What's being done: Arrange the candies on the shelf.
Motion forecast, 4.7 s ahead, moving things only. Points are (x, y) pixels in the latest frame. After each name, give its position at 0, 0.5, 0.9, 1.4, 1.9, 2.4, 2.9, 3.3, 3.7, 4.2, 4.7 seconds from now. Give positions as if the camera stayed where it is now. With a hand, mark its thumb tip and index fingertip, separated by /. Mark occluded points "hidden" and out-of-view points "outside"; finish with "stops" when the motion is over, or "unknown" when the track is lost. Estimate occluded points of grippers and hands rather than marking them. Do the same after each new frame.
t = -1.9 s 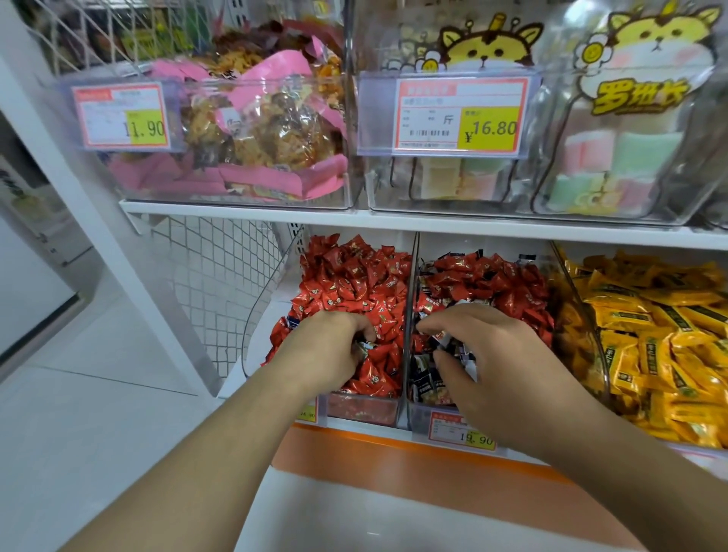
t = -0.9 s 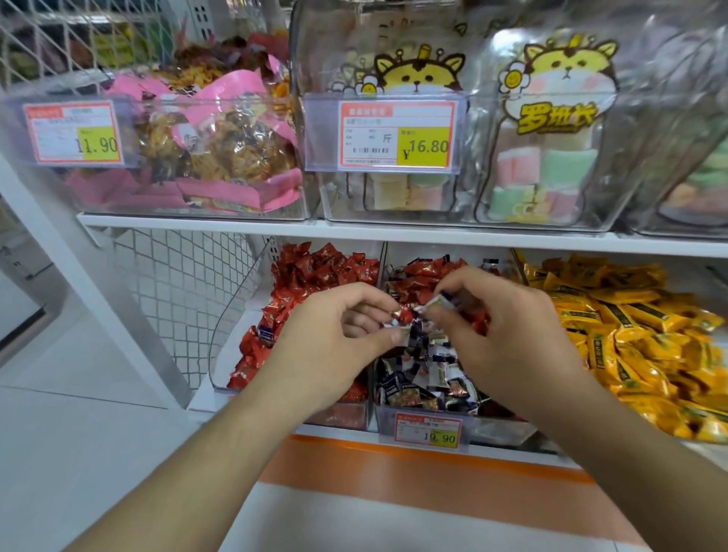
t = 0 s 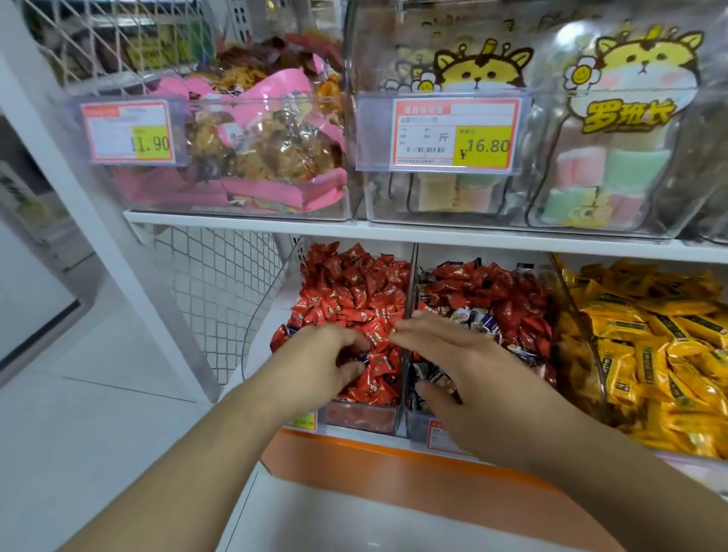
blue and white wrapped candy: (361, 357) (361, 357) (359, 356) (344, 352) (363, 343) (445, 328) hidden hidden hidden hidden hidden
blue and white wrapped candy: hidden hidden hidden hidden hidden hidden hidden (350, 364) (347, 365) (343, 366) (350, 344)
left hand: (363, 363)/(370, 340) (352, 357)/(363, 353) (355, 356)/(370, 335) (352, 362)/(358, 357) (356, 344)/(359, 342) (400, 331)/(399, 316) (352, 363)/(357, 352) (336, 363)/(359, 345) (347, 358)/(351, 361) (333, 366)/(352, 362) (334, 333)/(339, 336)
right hand: (421, 377)/(388, 323) (423, 377)/(392, 326) (422, 375)/(392, 323) (422, 376)/(391, 323) (422, 374)/(393, 321) (444, 339)/(437, 317) (407, 390)/(375, 347) stops

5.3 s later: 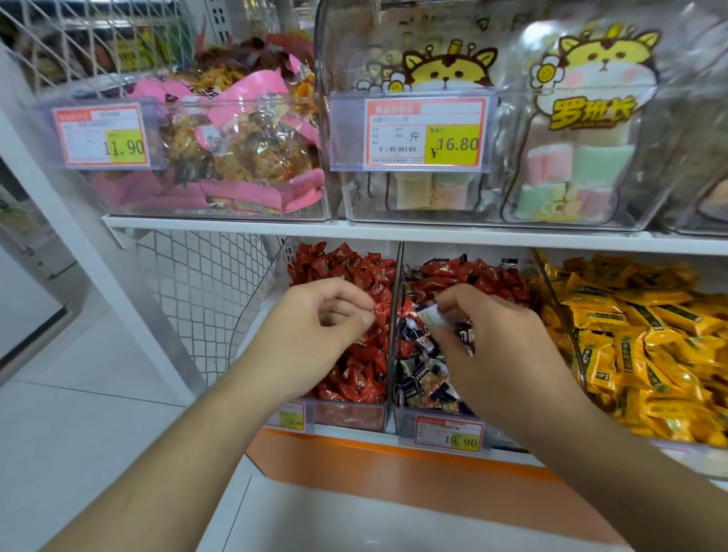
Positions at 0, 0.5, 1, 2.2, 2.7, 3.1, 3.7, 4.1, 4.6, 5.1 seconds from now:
blue and white wrapped candy: hidden (337, 358) (337, 358) (345, 315) (394, 311) hidden hidden hidden hidden hidden
blue and white wrapped candy: hidden hidden hidden hidden hidden (280, 334) (280, 334) (280, 334) (283, 352) (293, 351)
left hand: (368, 318)/(372, 312) (329, 347)/(335, 335) (325, 350)/(338, 341) (330, 316)/(328, 315) (376, 322)/(376, 315) (432, 313)/(432, 299) (259, 325)/(266, 288) (233, 368)/(241, 295) (251, 344)/(240, 280) (253, 339)/(245, 281)
right hand: (435, 330)/(430, 303) (399, 380)/(374, 362) (398, 382)/(374, 364) (394, 373)/(368, 346) (403, 334)/(397, 273) (480, 301)/(477, 271) (409, 353)/(390, 319) (265, 344)/(258, 306) (293, 343)/(292, 358) (289, 357)/(286, 346)

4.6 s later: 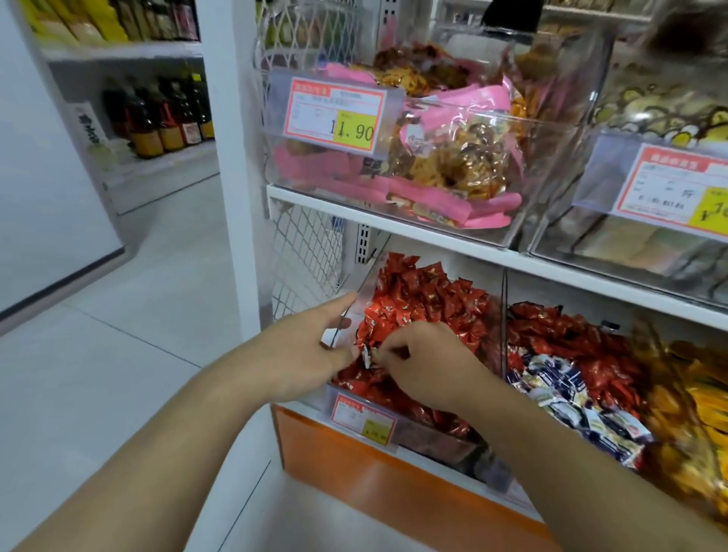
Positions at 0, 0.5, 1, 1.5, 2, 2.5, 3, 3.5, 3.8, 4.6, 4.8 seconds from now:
blue and white wrapped candy: (366, 356) (372, 357) (383, 334) (568, 378) hidden hidden hidden hidden hidden hidden hidden
blue and white wrapped candy: hidden hidden (384, 356) (384, 356) (411, 346) (401, 346) (422, 355) (517, 356) (555, 364) hidden hidden
blue and white wrapped candy: hidden hidden hidden hidden hidden hidden hidden (491, 341) (519, 359) hidden hidden
left hand: (360, 344)/(361, 277) (362, 340)/(363, 279) (364, 339)/(363, 280) (369, 343)/(372, 281) (414, 350)/(415, 325) (420, 358)/(415, 342) (413, 342)/(420, 342) (505, 351)/(507, 339) (518, 366)/(525, 352) (402, 332)/(414, 310) (382, 320)/(384, 274)
right hand: (388, 352)/(383, 367) (372, 363)/(375, 352) (393, 337)/(396, 330) (576, 381)/(577, 349) (499, 399)/(480, 355) (504, 402)/(483, 370) (498, 400)/(478, 368) (513, 371)/(516, 325) (549, 364)/(547, 359) (567, 377)/(553, 345) (525, 382)/(508, 349)

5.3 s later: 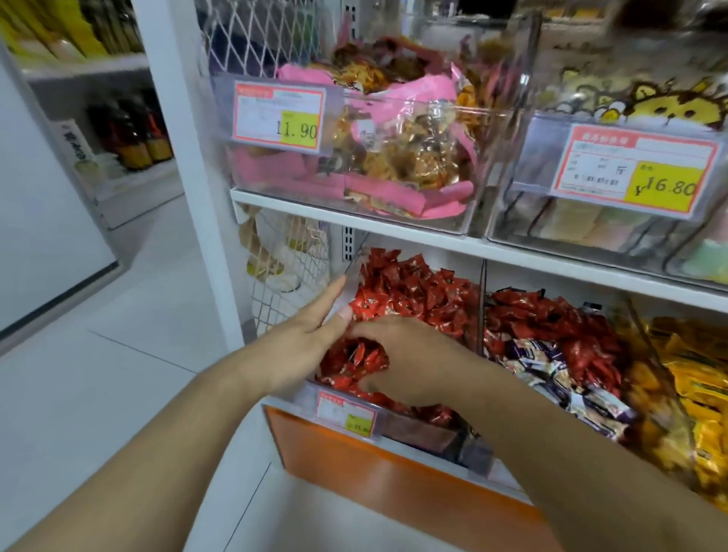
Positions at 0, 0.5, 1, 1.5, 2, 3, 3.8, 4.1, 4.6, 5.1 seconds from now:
blue and white wrapped candy: hidden (358, 353) (358, 353) (358, 353) (362, 348) (467, 332) hidden hidden hidden hidden
left hand: (354, 306)/(349, 268) (351, 300)/(353, 268) (350, 300)/(353, 268) (351, 299)/(355, 269) (351, 297)/(356, 272) (460, 343)/(455, 323) (430, 375)/(437, 328) (427, 389)/(435, 348) (391, 324)/(398, 304) (426, 395)/(439, 355)
right hand: (357, 380)/(341, 329) (410, 350)/(390, 346) (364, 350)/(361, 341) (369, 355)/(354, 343) (370, 345)/(364, 350) (543, 352)/(534, 317) (492, 369)/(478, 318) (479, 374)/(465, 332) (481, 376)/(464, 336) (482, 376)/(466, 340)

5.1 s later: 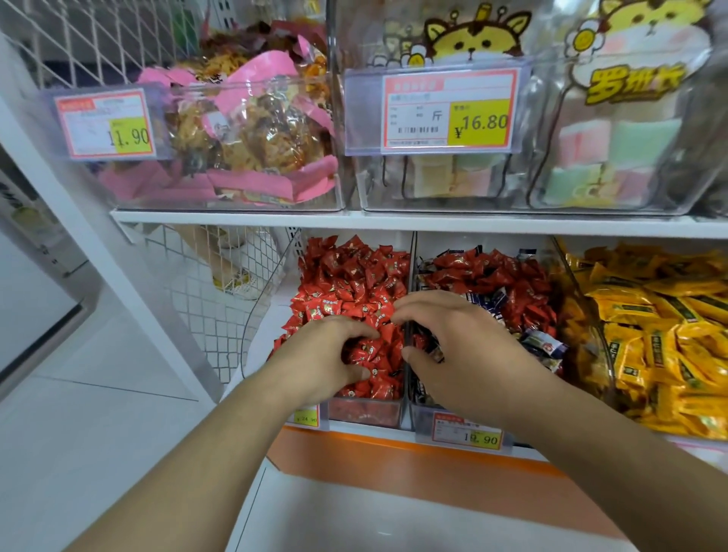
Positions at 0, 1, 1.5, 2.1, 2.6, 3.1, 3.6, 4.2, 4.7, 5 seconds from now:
blue and white wrapped candy: hidden hidden hidden (345, 361) (342, 360) (382, 329) (457, 308) hidden hidden hidden
left hand: (370, 373)/(379, 331) (365, 354)/(368, 342) (337, 359)/(349, 332) (329, 364)/(349, 352) (337, 356)/(341, 353) (372, 328)/(369, 312) (351, 351)/(359, 333) (366, 377)/(375, 352) (338, 347)/(349, 321) (355, 375)/(367, 357)
right hand: (405, 344)/(387, 313) (404, 341)/(388, 312) (404, 342)/(389, 311) (404, 343)/(389, 310) (404, 342)/(389, 309) (389, 342)/(383, 304) (441, 315)/(427, 287) (405, 344)/(384, 321) stops

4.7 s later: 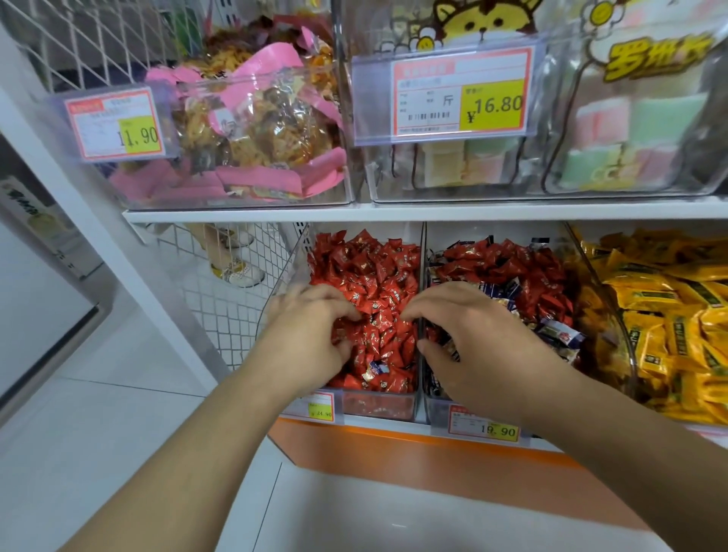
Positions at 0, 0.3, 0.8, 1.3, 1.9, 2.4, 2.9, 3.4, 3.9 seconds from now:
blue and white wrapped candy: (377, 370) (377, 369) (366, 334) (465, 288) hidden hidden hidden hidden hidden
blue and white wrapped candy: hidden hidden hidden hidden (398, 378) (391, 352) (383, 319) hidden hidden
left hand: (351, 342)/(361, 315) (369, 370)/(380, 352) (362, 325)/(358, 323) (389, 320)/(389, 312) (383, 379)/(383, 369) (402, 376)/(401, 370) (371, 305)/(370, 306) (385, 344)/(389, 332) (369, 344)/(370, 344)
right hand: (422, 338)/(398, 312) (423, 338)/(399, 313) (421, 335)/(398, 304) (469, 298)/(464, 264) (427, 331)/(405, 324) (430, 330)/(407, 326) (421, 328)/(412, 285) (495, 301)/(492, 254) (420, 344)/(394, 316)

